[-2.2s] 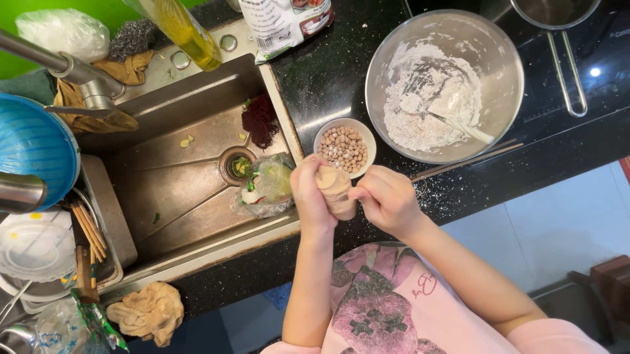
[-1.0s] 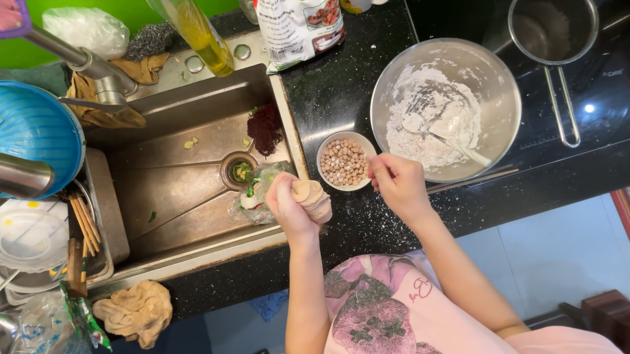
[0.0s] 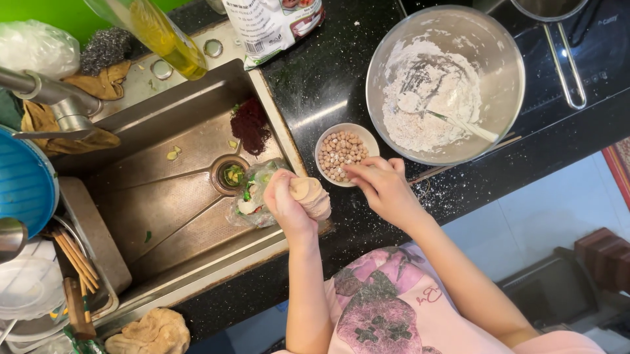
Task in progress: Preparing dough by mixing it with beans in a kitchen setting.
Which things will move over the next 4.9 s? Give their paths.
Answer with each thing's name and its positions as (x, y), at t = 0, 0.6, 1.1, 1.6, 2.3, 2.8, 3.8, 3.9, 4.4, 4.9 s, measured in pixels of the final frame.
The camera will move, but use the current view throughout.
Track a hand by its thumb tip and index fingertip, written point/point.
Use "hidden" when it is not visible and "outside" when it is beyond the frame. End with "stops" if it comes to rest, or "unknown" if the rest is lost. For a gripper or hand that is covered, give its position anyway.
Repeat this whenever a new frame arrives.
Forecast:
beige lump of dough: (311, 198) (332, 201) (301, 200) (293, 210) (302, 204) (302, 202) (297, 201) (297, 202) (319, 201) (353, 192)
left hand: (282, 175)/(294, 187) (306, 175)/(318, 188) (279, 175)/(291, 183) (268, 188)/(278, 197) (277, 180)/(287, 188) (281, 176)/(290, 186) (272, 176)/(283, 187) (272, 176)/(283, 186) (284, 175)/(302, 186) (306, 179)/(347, 166)
right hand: (356, 182)/(346, 169) (348, 207)/(348, 186) (382, 192)/(374, 191) (375, 169)/(373, 159) (378, 167)/(371, 170) (363, 172)/(369, 178) (327, 161)/(321, 139) (329, 159)/(322, 140) (321, 232)/(322, 176) (350, 155)/(366, 167)

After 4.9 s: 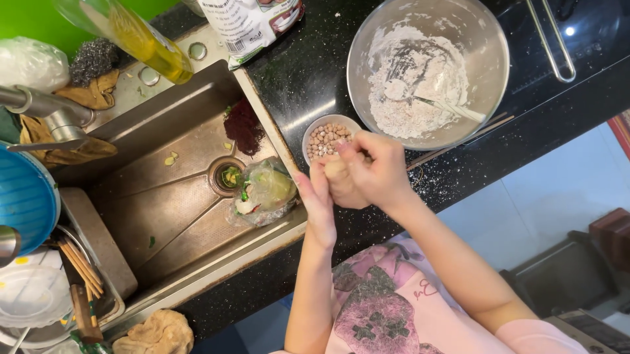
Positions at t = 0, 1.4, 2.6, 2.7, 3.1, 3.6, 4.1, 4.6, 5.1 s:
beige lump of dough: (344, 183) (354, 193) (380, 216) (375, 210) (333, 214) (328, 210) (319, 202) (322, 206) (317, 207)
left hand: (295, 173)/(337, 158) (323, 150)/(337, 175) (351, 186)/(391, 169) (348, 175)/(381, 184) (294, 177)/(316, 194) (290, 182)/(308, 203) (280, 168)/(293, 188) (290, 173)/(306, 188) (280, 186)/(296, 198)
right hand: (338, 146)/(355, 157) (364, 168)/(360, 186) (422, 169)/(406, 111) (404, 156)/(420, 135) (371, 223)/(377, 201) (353, 221)/(359, 211) (346, 237)/(345, 198) (342, 207)/(342, 197) (340, 196)/(343, 191)

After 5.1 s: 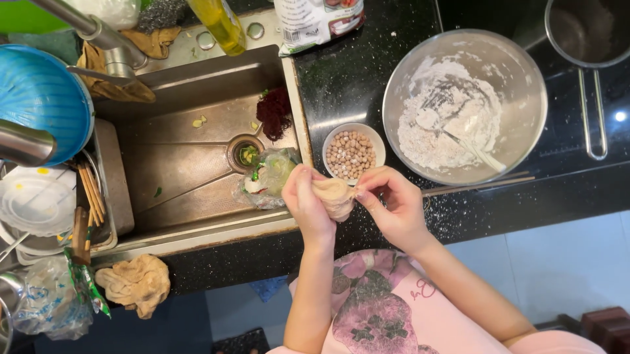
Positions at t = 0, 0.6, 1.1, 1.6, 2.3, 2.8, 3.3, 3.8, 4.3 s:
beige lump of dough: (334, 198) (329, 193) (316, 190) (314, 190) (314, 190) (318, 191) (324, 199) (300, 194) (309, 189)
left hand: (305, 169)/(316, 184) (304, 169)/(315, 174) (288, 168)/(299, 175) (286, 166)/(299, 175) (287, 166)/(299, 174) (290, 167)/(302, 175) (299, 172)/(308, 186) (271, 168)/(281, 178) (283, 160)/(290, 175)
right hand: (359, 194)/(364, 190) (359, 193)/(358, 187) (378, 153)/(382, 152) (368, 158)/(369, 152) (349, 165)/(339, 155) (344, 185)/(339, 165) (345, 201)/(346, 193) (382, 171)/(384, 165) (391, 181)/(390, 180)

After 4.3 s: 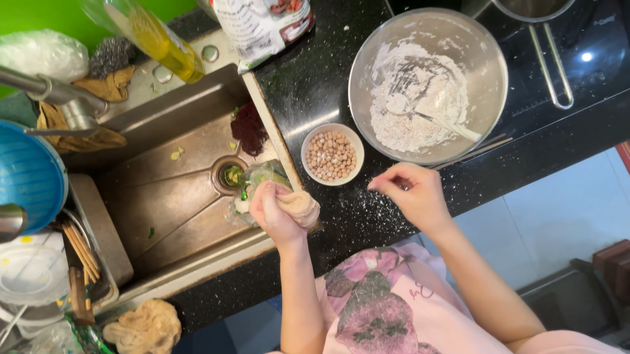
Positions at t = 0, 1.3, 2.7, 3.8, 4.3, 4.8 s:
beige lump of dough: (299, 208) (295, 203) (316, 211) (318, 210) (328, 219) (333, 229)
left hand: (268, 185)/(278, 199) (269, 177)/(279, 189) (289, 180)/(299, 196) (276, 203)/(299, 207) (301, 220)/(313, 218) (324, 200)/(324, 208)
right hand: (378, 183)/(377, 182) (347, 175)/(349, 154) (339, 213)/(340, 206) (337, 195)/(341, 195) (345, 192)/(346, 192) (358, 219)/(357, 203)

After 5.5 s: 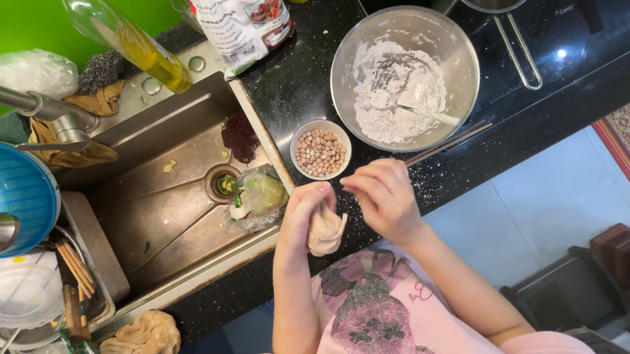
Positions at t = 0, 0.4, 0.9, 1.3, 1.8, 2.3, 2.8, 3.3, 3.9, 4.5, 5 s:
beige lump of dough: (325, 230) (329, 228) (308, 226) (301, 226) (296, 220) (296, 217) (303, 205) (309, 203) (312, 202) (314, 200) (295, 201)
left hand: (321, 189)/(330, 210) (323, 185)/(332, 209) (292, 184)/(307, 206) (281, 186)/(297, 207) (275, 182)/(292, 202) (273, 181)/(289, 199) (281, 177)/(293, 187) (287, 174)/(298, 181) (292, 172)/(302, 183) (294, 170)/(303, 181) (272, 173)/(283, 183)
right hand: (346, 186)/(349, 179) (362, 183)/(364, 183) (368, 154)/(366, 148) (351, 149)/(356, 143) (332, 137)/(326, 125) (326, 145)/(321, 134) (323, 197)/(320, 189) (328, 192)/(323, 183) (332, 198)/(337, 191) (337, 192)/(339, 185) (348, 164)/(353, 158)

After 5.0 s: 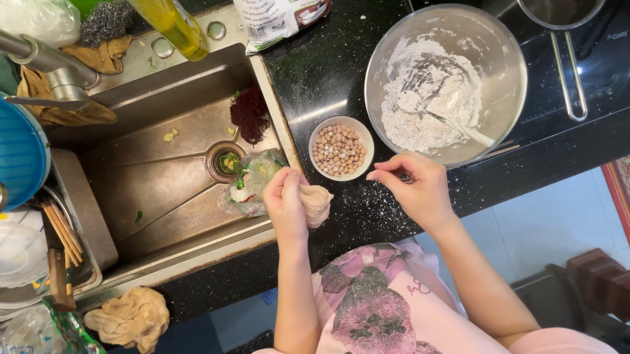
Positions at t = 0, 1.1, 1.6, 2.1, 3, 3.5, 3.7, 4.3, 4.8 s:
beige lump of dough: (314, 205) (298, 200) (314, 183) (343, 180) (377, 190) (369, 204) (371, 208) (384, 219) (354, 219)
left hand: (293, 172)/(303, 184) (277, 170)/(286, 183) (270, 172)/(303, 170) (318, 188)/(301, 155) (361, 184)/(346, 160) (346, 159)/(356, 184) (331, 156)/(341, 189) (351, 203)/(360, 159) (302, 180)/(283, 154)
right hand: (375, 174)/(381, 169) (320, 154)/(312, 140) (319, 203)/(316, 153) (355, 157)/(344, 158) (397, 157)/(400, 171) (382, 176)/(392, 203) (394, 155)/(392, 185) (417, 157)/(378, 131) (370, 174)/(342, 197)

